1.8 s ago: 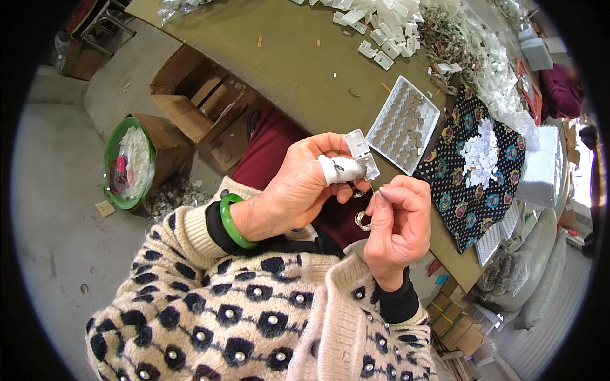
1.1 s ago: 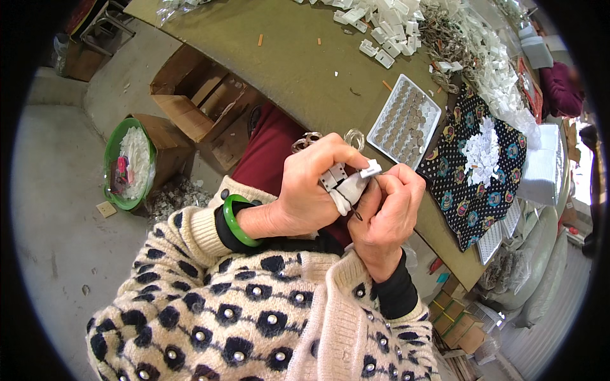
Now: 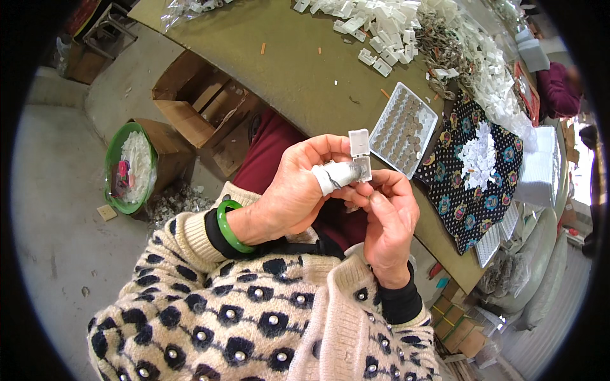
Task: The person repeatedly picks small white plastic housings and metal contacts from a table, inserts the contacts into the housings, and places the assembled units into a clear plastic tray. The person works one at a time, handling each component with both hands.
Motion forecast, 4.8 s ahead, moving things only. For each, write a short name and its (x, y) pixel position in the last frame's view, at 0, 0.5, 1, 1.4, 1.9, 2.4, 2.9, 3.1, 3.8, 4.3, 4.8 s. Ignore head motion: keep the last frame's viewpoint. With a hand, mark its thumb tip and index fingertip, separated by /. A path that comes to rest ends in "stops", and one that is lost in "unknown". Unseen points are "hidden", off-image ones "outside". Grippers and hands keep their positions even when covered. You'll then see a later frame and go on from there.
white hinged plastic housing: (360, 155) (378, 193) (372, 181) (360, 183) (381, 166) (387, 163) (392, 170) (389, 173) (393, 163) (393, 165) (398, 185)
coiled wire light string with metal contact: (351, 205) (345, 212) (338, 219) (350, 217) (345, 205) (353, 206) (358, 213) (352, 217) (378, 203) (361, 218) (355, 227)
silver button cell: hidden hidden hidden hidden hidden hidden hidden hidden (409, 159) (394, 173) hidden
left hand: (352, 164)/(358, 150) (363, 206)/(372, 189) (359, 190)/(367, 177) (364, 189)/(362, 184) (368, 171)/(373, 160) (382, 180)/(379, 160) (384, 190)/(383, 169) (384, 191)/(382, 176) (375, 166)/(387, 157) (373, 171)/(385, 165) (379, 195)/(387, 185)
right hand: (375, 186)/(373, 173) (364, 201)/(365, 189) (429, 148)/(432, 145) (422, 144)/(425, 141) (422, 162)/(422, 150) (394, 180)/(403, 170) (394, 182)/(398, 173) (389, 189)/(391, 182) (417, 165)/(420, 156) (395, 178)/(404, 170) (394, 196)/(403, 174)

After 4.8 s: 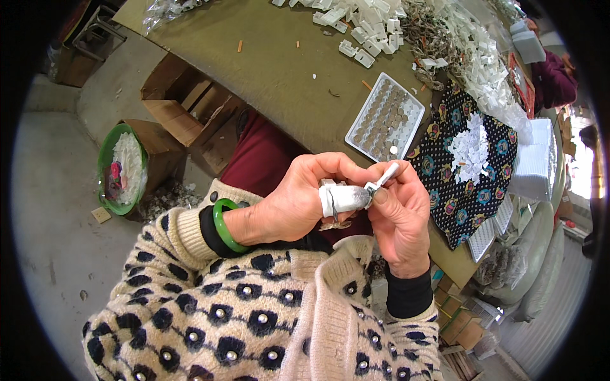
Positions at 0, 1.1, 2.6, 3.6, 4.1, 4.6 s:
white hinged plastic housing: (380, 181) (362, 180) (367, 183) (358, 185) (356, 181) (356, 187)
coiled wire light string with metal contact: (335, 225) (331, 216) (355, 210) (345, 220) (353, 219) (349, 225)
small white pull tab: hidden hidden (457, 172) (372, 182) (369, 179) (370, 186)
left hand: (359, 191)/(368, 180) (343, 167)/(352, 165) (347, 172)/(362, 166) (342, 170)/(362, 166) (338, 165)/(361, 164) (343, 173)/(362, 170)
right hand: (376, 192)/(386, 169) (347, 189)/(359, 164) (449, 181)/(454, 176) (378, 182)/(380, 180) (375, 179)/(374, 177) (370, 188)/(374, 184)

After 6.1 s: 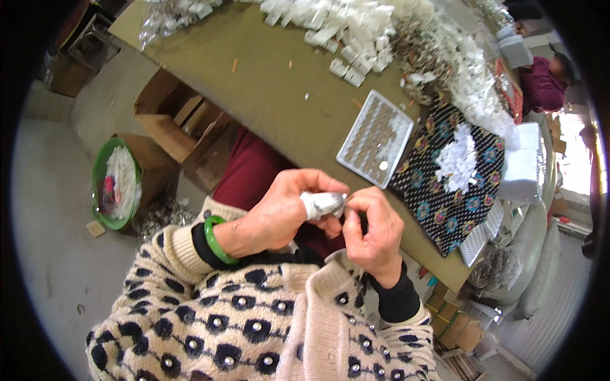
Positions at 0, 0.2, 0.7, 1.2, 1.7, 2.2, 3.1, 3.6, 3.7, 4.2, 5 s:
white hinged plastic housing: (339, 205) (342, 207) (336, 201) (252, 22) hidden hidden hidden hidden hidden hidden hidden
coiled wire light string with metal contact: hidden hidden hidden hidden hidden (416, 94) (369, 158) (392, 176) (363, 172) (363, 176) (358, 194)
left hand: (336, 194)/(344, 192) (336, 192)/(346, 192) (329, 190)/(341, 191) (261, 16)/(248, 2) (233, 8)/outside (325, 155)/(334, 140) (351, 147)/(357, 137) (346, 166)/(352, 158) (349, 176)/(357, 163) (347, 178)/(354, 167) (345, 190)/(345, 198)
right hand: (352, 208)/(351, 204) (355, 209)/(358, 206) (351, 204)/(352, 204) (366, 207)/(369, 209) (407, 174)/(408, 174) (418, 93)/(423, 90) (375, 164)/(373, 154) (382, 172)/(381, 159) (367, 178)/(371, 164) (367, 179)/(364, 170) (360, 195)/(361, 190)

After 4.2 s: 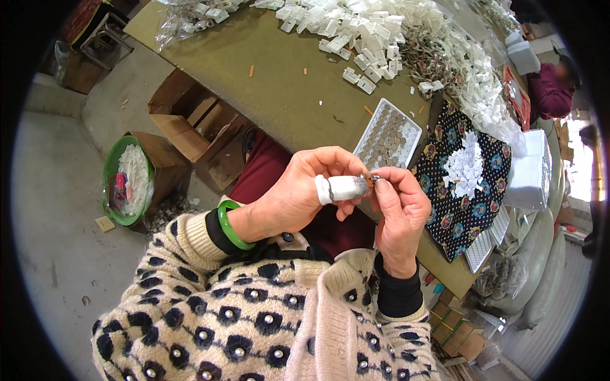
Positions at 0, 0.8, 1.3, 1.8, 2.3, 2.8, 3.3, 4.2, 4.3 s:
white hinged plastic housing: (358, 80) (358, 80) (358, 80) (358, 80) (361, 84) (357, 93) (358, 168) (363, 176) (364, 175)
coiled wire light string with metal contact: (373, 180) (368, 197) (383, 196) (357, 197) (373, 190) (381, 189) (372, 224) (370, 238) (361, 235)
left hand: (358, 181)/(364, 171) (355, 193)/(355, 201) (353, 188)/(350, 200) (326, 172)/(343, 198) (339, 78)/(354, 72) (338, 90)/(356, 81) (348, 179)/(364, 169) (350, 196)/(357, 174) (351, 194)/(356, 172)
right hand: (377, 183)/(374, 175) (369, 198)/(370, 193) (376, 193)/(376, 189) (358, 202)/(365, 193) (377, 196)/(379, 191) (383, 184)/(384, 177) (377, 189)/(380, 182) (372, 196)/(371, 194) (366, 199)/(369, 194)

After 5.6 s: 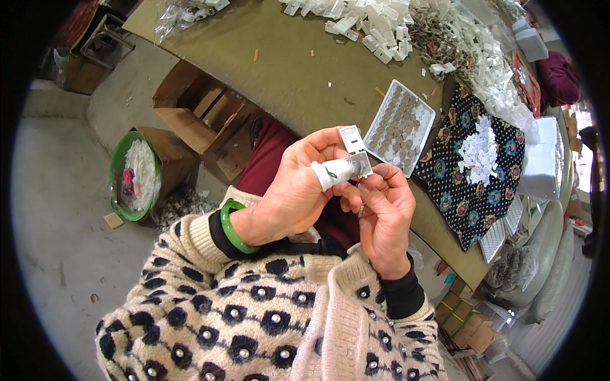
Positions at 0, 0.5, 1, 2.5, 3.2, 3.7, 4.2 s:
white hinged plastic housing: (356, 151) (378, 180) (375, 182) (384, 151) (382, 157) (390, 141) (387, 160)
silver button cell: hidden hidden hidden hidden (409, 143) (401, 163) (388, 172)
left hand: (347, 158)/(359, 139) (361, 196)/(369, 180) (360, 191)/(368, 183) (376, 178)/(379, 155) (371, 173)/(376, 164) (367, 154)/(382, 144) (367, 168)/(381, 161)
right hand: (362, 183)/(370, 171) (367, 189)/(368, 169) (426, 156)/(431, 146) (391, 175)/(393, 161) (412, 152)/(416, 137) (402, 168)/(408, 159) (388, 178)/(396, 170)

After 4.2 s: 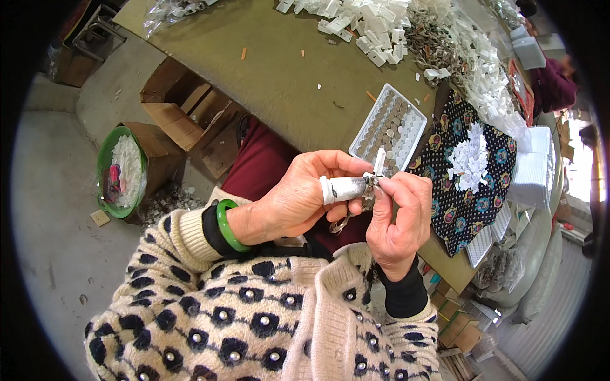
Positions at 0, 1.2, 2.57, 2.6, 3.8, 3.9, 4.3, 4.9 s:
white hinged plastic housing: (376, 171) (373, 189) (358, 189) (359, 189) (363, 196) (362, 195) (361, 197) (363, 200)
coiled wire light string with metal contact: (339, 224) (343, 228) (373, 203) (372, 201) (368, 208) (365, 209) (353, 212) (354, 216)
small white pull tab: hidden hidden hidden hidden (449, 185) (431, 191) (371, 199) (369, 198)
silver button cell: (376, 180) (366, 196) hidden hidden hidden hidden hidden hidden
left hand: (354, 175)/(369, 168) (353, 188)/(362, 180) (340, 180)/(353, 170) (342, 181)/(354, 171) (347, 186)/(364, 178) (349, 183)/(365, 177) (355, 186)/(367, 179) (354, 190)/(365, 185)
right hand: (375, 185)/(384, 179) (383, 184)/(389, 177) (462, 187)/(463, 178) (468, 187)/(469, 178) (451, 189)/(453, 192) (436, 196)/(439, 198) (377, 200)/(384, 198) (373, 207)/(377, 202)

